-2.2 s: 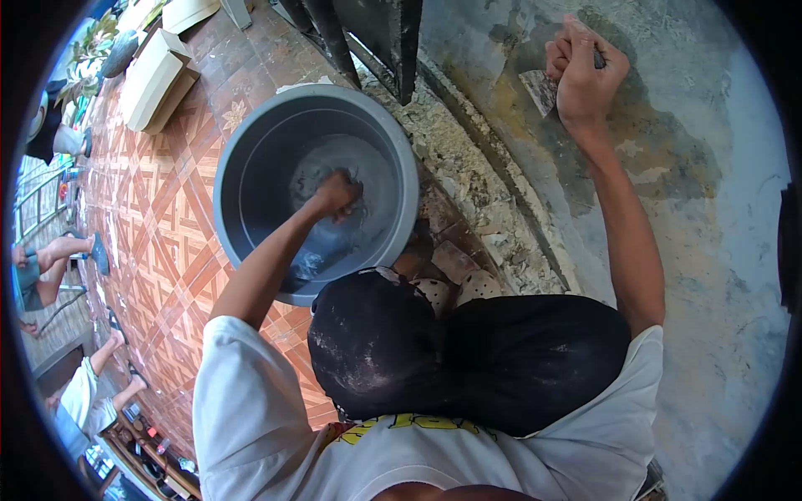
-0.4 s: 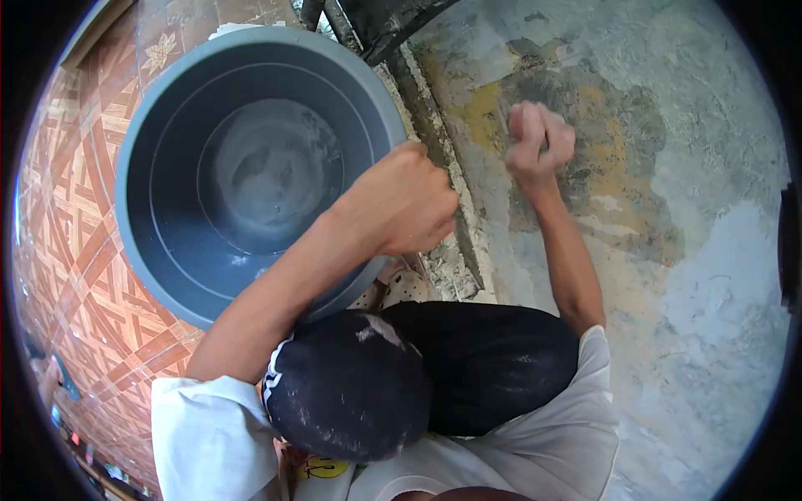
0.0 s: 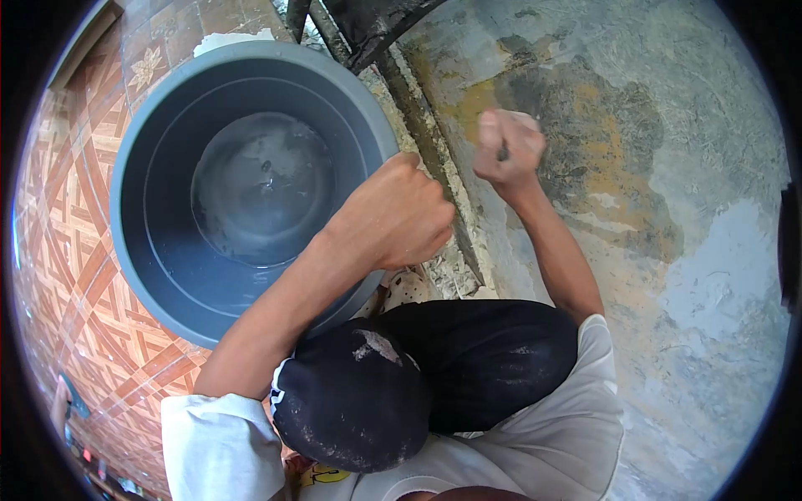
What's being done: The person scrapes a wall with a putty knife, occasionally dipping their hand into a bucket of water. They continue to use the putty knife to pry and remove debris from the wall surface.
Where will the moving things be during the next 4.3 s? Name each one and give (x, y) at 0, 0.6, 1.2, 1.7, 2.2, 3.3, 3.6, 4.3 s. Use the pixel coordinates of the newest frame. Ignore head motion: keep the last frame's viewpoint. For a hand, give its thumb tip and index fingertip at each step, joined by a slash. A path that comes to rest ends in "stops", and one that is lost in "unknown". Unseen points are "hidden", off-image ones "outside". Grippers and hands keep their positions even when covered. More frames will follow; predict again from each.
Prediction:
metal putty knife with dark handle: (504, 149) (503, 128) (506, 137) (508, 131) (512, 131) (508, 135) (507, 130) (509, 125)
left hand: (437, 225)/(405, 222) (443, 223)/(412, 219) (446, 224)/(415, 216) stops
right hand: (480, 114)/(483, 132) (442, 121)/(450, 137) (448, 124)/(457, 140) (444, 114)/(450, 127) (451, 112)/(457, 130) (446, 126)/(451, 143) (454, 112)/(460, 127) (452, 106)/(458, 124)

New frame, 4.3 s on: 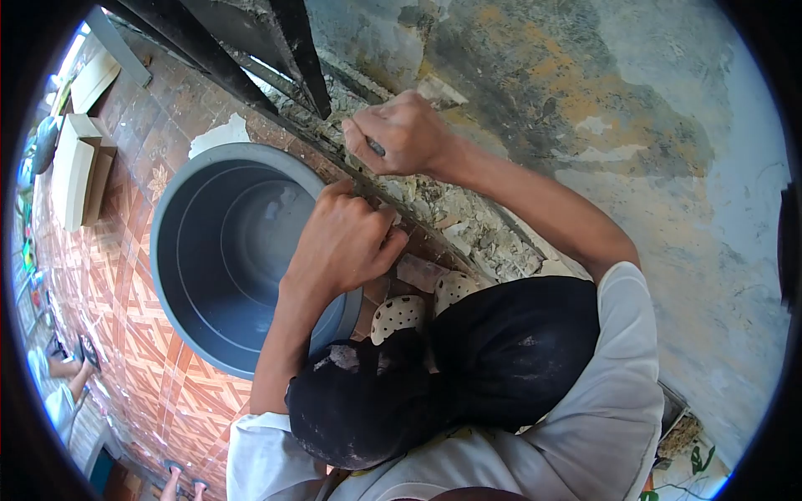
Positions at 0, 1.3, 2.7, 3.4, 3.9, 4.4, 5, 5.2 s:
metal putty knife with dark handle: (425, 103) (422, 94) (416, 101) (430, 99) (428, 108) (423, 124) (409, 135) (414, 126)
right hand: (352, 121)/(374, 131) (338, 117)/(362, 126) (347, 112)/(372, 123) (354, 119)/(372, 130) (356, 120)/(376, 130) (384, 128)/(401, 140) (373, 124)/(393, 143) (385, 110)/(398, 126)

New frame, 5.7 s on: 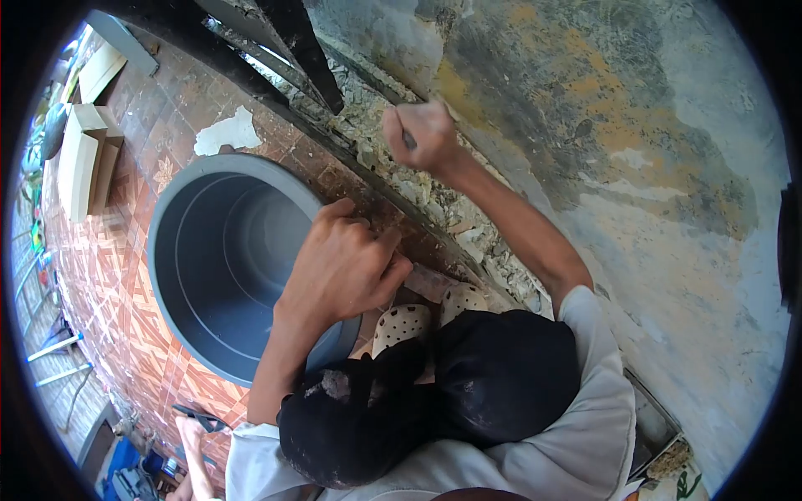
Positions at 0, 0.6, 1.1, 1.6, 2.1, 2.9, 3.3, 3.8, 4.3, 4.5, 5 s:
metal putty knife with dark handle: (414, 133) (425, 147) (422, 136) (411, 170) (504, 353) (514, 179) (471, 138) (457, 141) stops
left hand: (397, 258)/(378, 245) (398, 259)/(379, 247) (397, 254)/(375, 251) (399, 258)/(382, 248) (473, 287)/(495, 244) (447, 253)/(451, 239) (426, 261)/(430, 255) stops
right hand: (390, 112)/(401, 130) (389, 120)/(408, 143) (386, 110)/(405, 132) (365, 189)/(402, 168) (463, 374)/(488, 334) (495, 223)/(504, 231) (469, 165)/(481, 180) (452, 157)/(461, 173) stops

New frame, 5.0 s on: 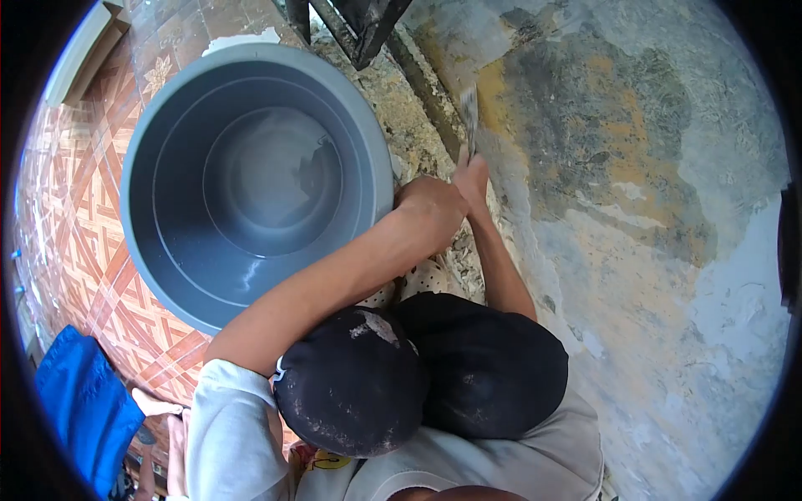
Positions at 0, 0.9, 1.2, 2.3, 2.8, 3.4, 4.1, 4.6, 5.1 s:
metal putty knife with dark handle: (471, 135) (468, 139) (467, 126) (475, 127) (458, 189) (519, 162) (506, 184) (515, 189) (485, 185)
left hand: (428, 230)/(434, 220) (431, 220)/(432, 217) (432, 219)/(432, 217) (433, 219)/(433, 216) (415, 246)/(411, 236) (421, 234)/(410, 224) (425, 232)/(415, 224) (430, 230)/(417, 220) (488, 200)/(462, 186)
right hand: (463, 145)/(463, 166) (459, 143)/(458, 164) (458, 137)/(457, 157) (464, 141)/(466, 159) (455, 203)/(453, 204) (519, 186)/(527, 185) (504, 210)/(514, 205) (515, 210)/(528, 205) (467, 217)/(467, 207)

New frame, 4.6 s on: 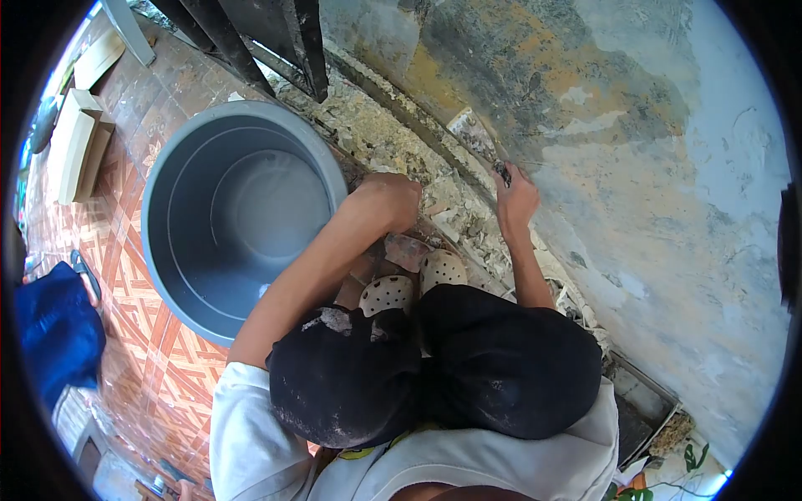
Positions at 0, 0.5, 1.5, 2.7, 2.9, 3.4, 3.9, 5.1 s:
metal putty knife with dark handle: (489, 153) (443, 153) (436, 162) (431, 155) (435, 161) stops
left hand: (407, 211)/(395, 207) (444, 162)/(419, 160) (437, 162)/(429, 159) (434, 156)/(416, 154) (440, 158)/(423, 156) (443, 163)/(415, 164) stops
right hand: (496, 172)/(508, 163) (439, 188)/(441, 182) (479, 118)/(470, 122) (454, 172)/(449, 163) (486, 133)/(467, 130) (475, 122)/(470, 120) (480, 139)/(474, 132) (470, 150)/(463, 138)

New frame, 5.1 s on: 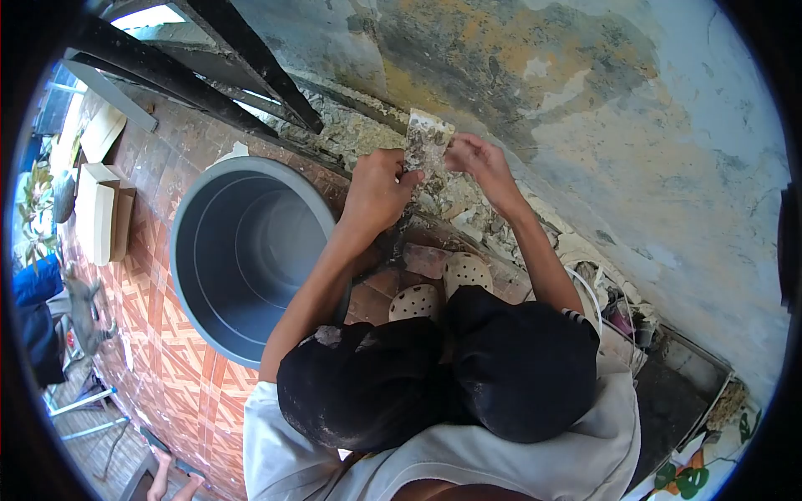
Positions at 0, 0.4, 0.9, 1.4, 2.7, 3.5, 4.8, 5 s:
metal putty knife with dark handle: (417, 173) (422, 178) (419, 176) (412, 164) (409, 167) (458, 167) (460, 147) (443, 131)
left hand: (421, 173)/(393, 176) (421, 181)/(401, 180) (421, 177)/(393, 180) (415, 166)/(390, 174) (414, 166)/(387, 175) (424, 186)/(397, 198) (413, 222)/(404, 222) (409, 228)/(403, 226)
right hand: (453, 152)/(447, 141) (446, 134)/(440, 124) (457, 130)/(450, 128) (503, 145)/(483, 143) (470, 167)/(461, 167) (465, 196)/(471, 205) (464, 163)/(466, 177) (450, 145)/(461, 160)

